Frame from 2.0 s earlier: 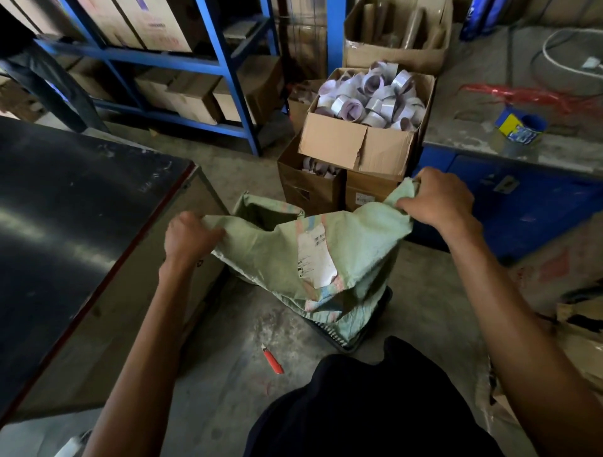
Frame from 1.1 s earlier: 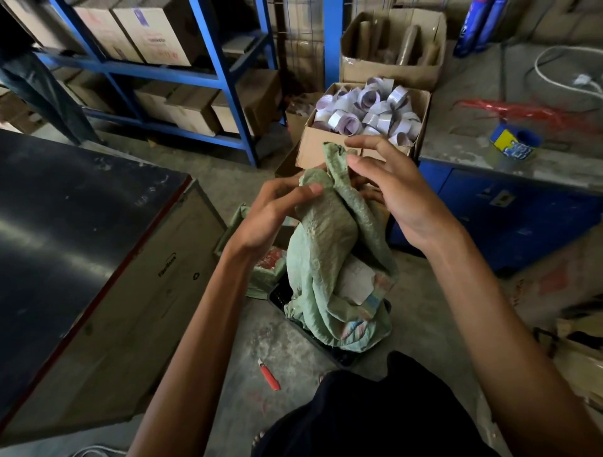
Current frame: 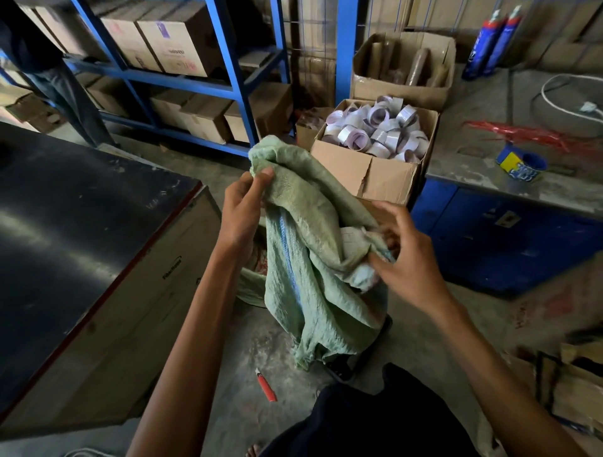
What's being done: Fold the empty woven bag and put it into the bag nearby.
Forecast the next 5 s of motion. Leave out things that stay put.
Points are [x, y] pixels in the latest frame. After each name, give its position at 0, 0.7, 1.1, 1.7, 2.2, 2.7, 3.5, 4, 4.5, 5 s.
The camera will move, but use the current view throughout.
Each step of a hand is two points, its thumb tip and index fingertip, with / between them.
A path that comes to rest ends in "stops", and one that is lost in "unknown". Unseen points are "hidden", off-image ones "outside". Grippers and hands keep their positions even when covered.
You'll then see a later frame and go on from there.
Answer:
green striped woven bag: [318, 250] [332, 249] [344, 266] [352, 224] [296, 185] [229, 193] [298, 247] [357, 237] [349, 250] [334, 224]
left hand: [270, 172]/[279, 182] [345, 265]/[327, 190] [319, 213]/[302, 195] [340, 216]/[317, 169] [367, 295]/[352, 270] [298, 212]/[309, 213] [307, 248]/[307, 255] [275, 277]/[252, 212] [349, 258]/[327, 231] [317, 230]/[301, 207]
right hand: [360, 254]/[375, 201] [338, 192]/[349, 157] [374, 234]/[411, 170] [346, 227]/[362, 198] [291, 209]/[301, 186] [358, 262]/[366, 177] [367, 239]/[377, 197] [394, 204]/[390, 160] [370, 205]/[364, 156] [412, 232]/[388, 185]

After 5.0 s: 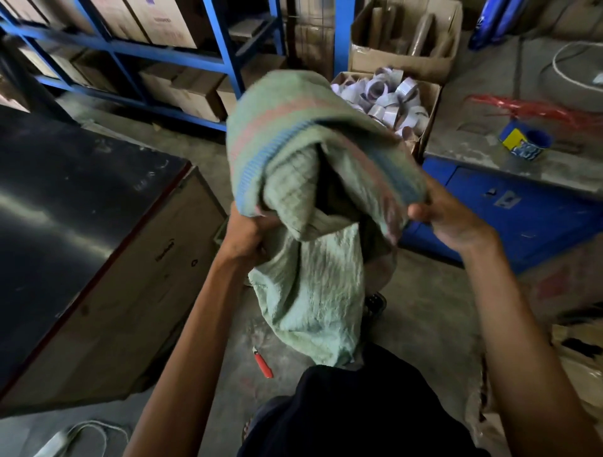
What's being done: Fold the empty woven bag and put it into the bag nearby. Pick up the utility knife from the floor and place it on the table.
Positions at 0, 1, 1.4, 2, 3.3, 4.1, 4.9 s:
green striped woven bag: [316, 207] [315, 247] [182, 328] [113, 325] [243, 222] [262, 235] [264, 234]
left hand: [296, 213]/[283, 189] [209, 260]/[145, 189] [155, 373]/[163, 254] [105, 329]/[79, 299] [236, 218]/[224, 225] [254, 232]/[247, 232] [219, 309]/[216, 307]
right hand: [393, 216]/[375, 164] [314, 262]/[302, 201] [169, 269]/[173, 225] [108, 287]/[105, 254] [244, 210]/[258, 208] [267, 225]/[274, 227] [235, 296]/[241, 292]

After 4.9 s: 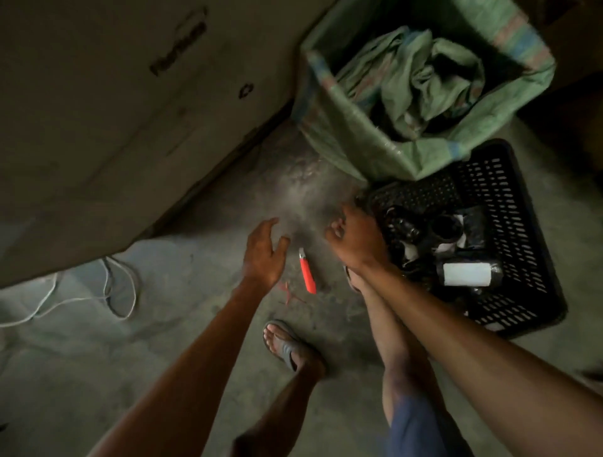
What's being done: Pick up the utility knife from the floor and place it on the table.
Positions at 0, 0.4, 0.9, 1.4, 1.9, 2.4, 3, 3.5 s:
red utility knife: [307, 272] [307, 272] [303, 264] [291, 273] [173, 403] hidden hidden outside
left hand: [284, 237]/[276, 222] [267, 305]/[253, 288] [277, 291]/[255, 280] [263, 307]/[251, 290] outside/[82, 417] unknown
right hand: [327, 232]/[335, 216] [300, 279]/[311, 268] [296, 275]/[308, 265] [289, 285]/[295, 272] [165, 456]/[179, 418] unknown

